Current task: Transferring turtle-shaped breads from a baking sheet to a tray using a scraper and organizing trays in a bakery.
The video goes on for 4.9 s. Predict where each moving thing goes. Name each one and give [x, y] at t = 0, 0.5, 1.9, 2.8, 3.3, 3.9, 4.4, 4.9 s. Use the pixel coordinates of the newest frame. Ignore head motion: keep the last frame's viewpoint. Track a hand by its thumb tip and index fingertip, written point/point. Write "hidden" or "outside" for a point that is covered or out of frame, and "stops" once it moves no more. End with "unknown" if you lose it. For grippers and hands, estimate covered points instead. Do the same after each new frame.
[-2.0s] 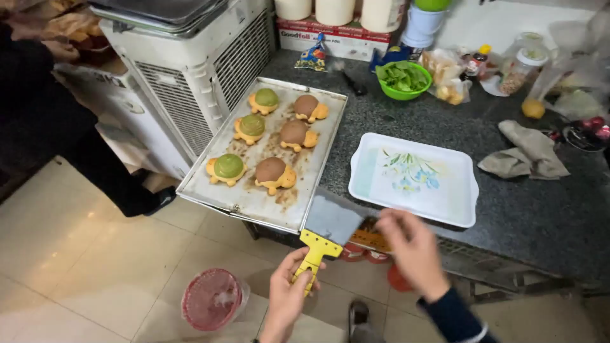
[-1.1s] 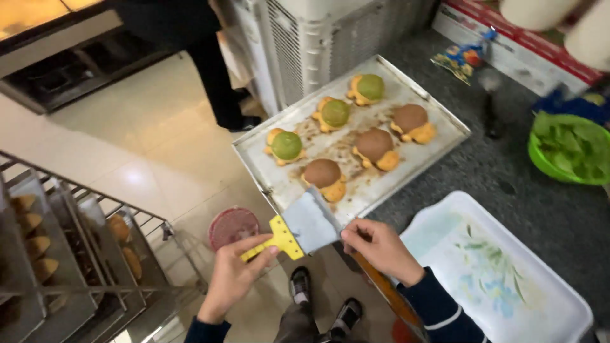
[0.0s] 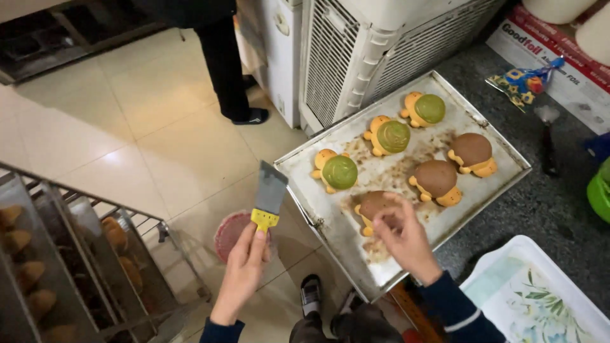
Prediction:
yellow-handled scraper: [266, 213] [298, 207] [330, 186] [341, 178] [358, 159] [360, 154] [353, 155] [353, 157]
green-shelled turtle bread: [337, 171] [332, 166] [542, 276] [531, 274] stops
green-shelled turtle bread: [390, 136] [390, 136] [390, 136] [390, 136] [383, 133] [490, 175] [566, 332] [553, 321]
left hand: [262, 230]/[269, 242] [295, 226]/[291, 205] [336, 222]/[325, 185] [333, 194]/[334, 175] [349, 173]/[353, 155] [349, 166]/[355, 150] [340, 166]/[348, 152] [340, 171]/[346, 153]
right hand: [374, 222]/[384, 196] [323, 183]/[345, 141] [523, 263]/[585, 295] [472, 165]/[513, 150] [375, 140]/[403, 108] [475, 163]/[542, 149] [565, 311]/outside [561, 300]/outside

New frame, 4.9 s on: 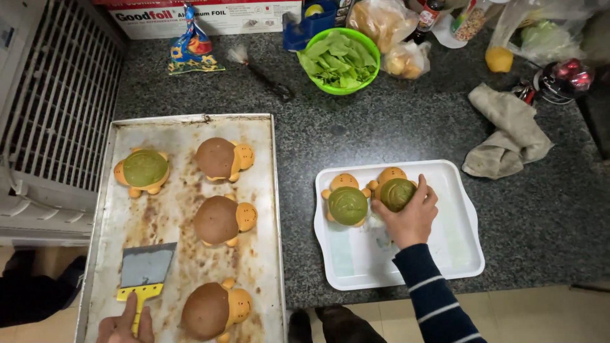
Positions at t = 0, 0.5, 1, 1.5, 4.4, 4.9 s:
yellow-handled scraper: [142, 287] [136, 288] [137, 248] [137, 215] hidden hidden
green-shelled turtle bread: [395, 191] [409, 191] [409, 191] hidden [391, 197] [388, 196]
green-shelled turtle bread: [143, 170] [143, 170] [140, 172] [141, 171] [432, 191] [432, 191]
left hand: [147, 314]/[131, 295] [141, 312]/[126, 294] [144, 267]/[130, 251] [144, 232]/[132, 217] unknown
right hand: [375, 203]/[422, 177] [334, 158]/[357, 132] [127, 187]/[123, 137] [131, 195]/[114, 146] [386, 220]/[385, 175] [345, 233]/[336, 188]

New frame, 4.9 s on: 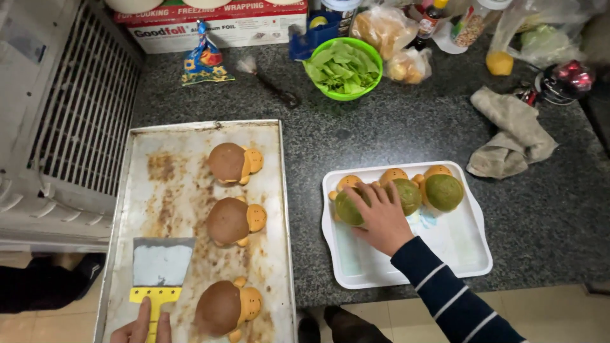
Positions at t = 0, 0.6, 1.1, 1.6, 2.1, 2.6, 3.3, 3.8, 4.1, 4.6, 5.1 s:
yellow-handled scraper: hidden outside outside outside outside outside outside outside [208, 337] [219, 292] [213, 278]
brown-shelled turtle bread: [225, 308] [225, 308] [215, 311] [220, 294] [227, 318] [243, 308] [355, 258] [355, 253] [356, 259] stops
brown-shelled turtle bread: [233, 221] [233, 221] [233, 221] [233, 221] [233, 221] [233, 221] [233, 221] [233, 221] [233, 221] [233, 221] [215, 215]
right hand: [355, 230]/[345, 187] [294, 244]/[293, 203] outside/[184, 303] [200, 342]/[181, 290] outside/[165, 342] outside/[208, 317] [344, 299]/[341, 246] [348, 291]/[339, 245] [340, 283]/[347, 232] [232, 238]/[236, 200] [197, 225]/[204, 189]

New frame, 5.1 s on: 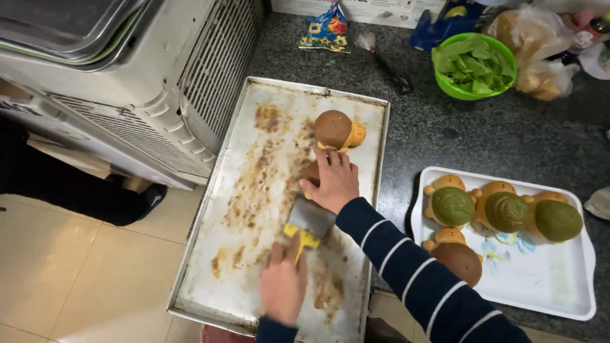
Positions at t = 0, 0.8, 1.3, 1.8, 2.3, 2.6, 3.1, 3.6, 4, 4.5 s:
yellow-handled scraper: [303, 233] [246, 270] [280, 265] [381, 276] [386, 284] [343, 252] [316, 186] [314, 176] [254, 210] [239, 228]
brown-shelled turtle bread: [315, 177] [313, 224] [390, 235] [519, 273] [503, 268] [507, 263] stops
brown-shelled turtle bread: [336, 131] [336, 131] [336, 131] [336, 131] [336, 131] [336, 131] [336, 131] [329, 126] [303, 154] [307, 172]
left hand: [303, 255]/[297, 234] [252, 295]/[239, 277] [277, 286]/[266, 270] [370, 299]/[363, 279] [376, 308]/[366, 287] [337, 275]/[330, 255] [318, 207]/[310, 188] [315, 196]/[309, 177] [260, 233]/[246, 216] [249, 252]/[233, 237]
right hand: [301, 181]/[313, 149] [306, 259]/[300, 214] [376, 267]/[387, 214] [508, 302]/[524, 252] [488, 300]/[504, 248] [516, 270]/[549, 230] [398, 191]/[407, 162] [328, 119]/[340, 99] [288, 144]/[292, 130] [307, 200]/[292, 155]

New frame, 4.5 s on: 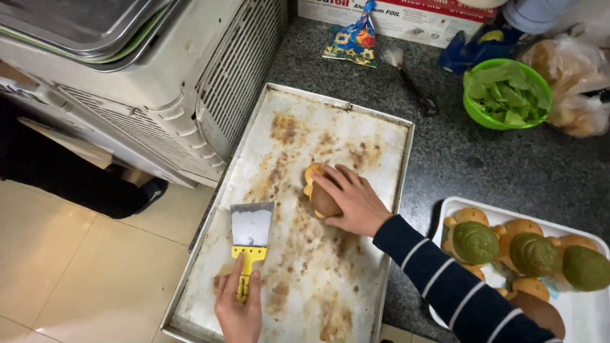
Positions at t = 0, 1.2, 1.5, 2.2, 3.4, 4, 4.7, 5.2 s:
yellow-handled scraper: [249, 250] [403, 303] [423, 331] [448, 247] [446, 177] stops
white floral plastic tray: [524, 276] [524, 276] [524, 276] [524, 276] [519, 294] outside outside outside
brown-shelled turtle bread: [325, 192] outside [574, 327] [492, 304] stops
left hand: [256, 275]/[240, 257] [394, 329]/[383, 303] outside/[402, 332] [439, 271]/[425, 240] [430, 262]/[409, 235] [486, 301]/[466, 291] outside [548, 307]/[533, 303]
right hand: [323, 224]/[312, 175] outside outside/[600, 312] outside outside outside outside outside

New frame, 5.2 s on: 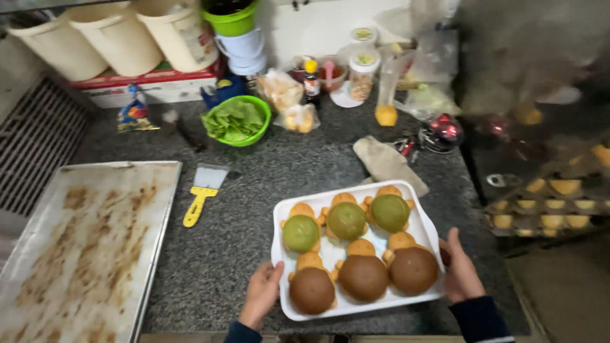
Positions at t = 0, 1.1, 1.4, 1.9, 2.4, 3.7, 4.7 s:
white floral plastic tray: [357, 250] [318, 157] [308, 169] [308, 169] [308, 169] hidden hidden
left hand: [282, 264]/[283, 266] [266, 161]/[261, 170] [256, 183]/[253, 186] [222, 249]/[223, 241] outside outside outside
right hand: [457, 230]/[422, 237] [378, 141]/[390, 161] [394, 162]/[393, 170] [350, 198]/[349, 206] [173, 339]/[166, 338] outside outside

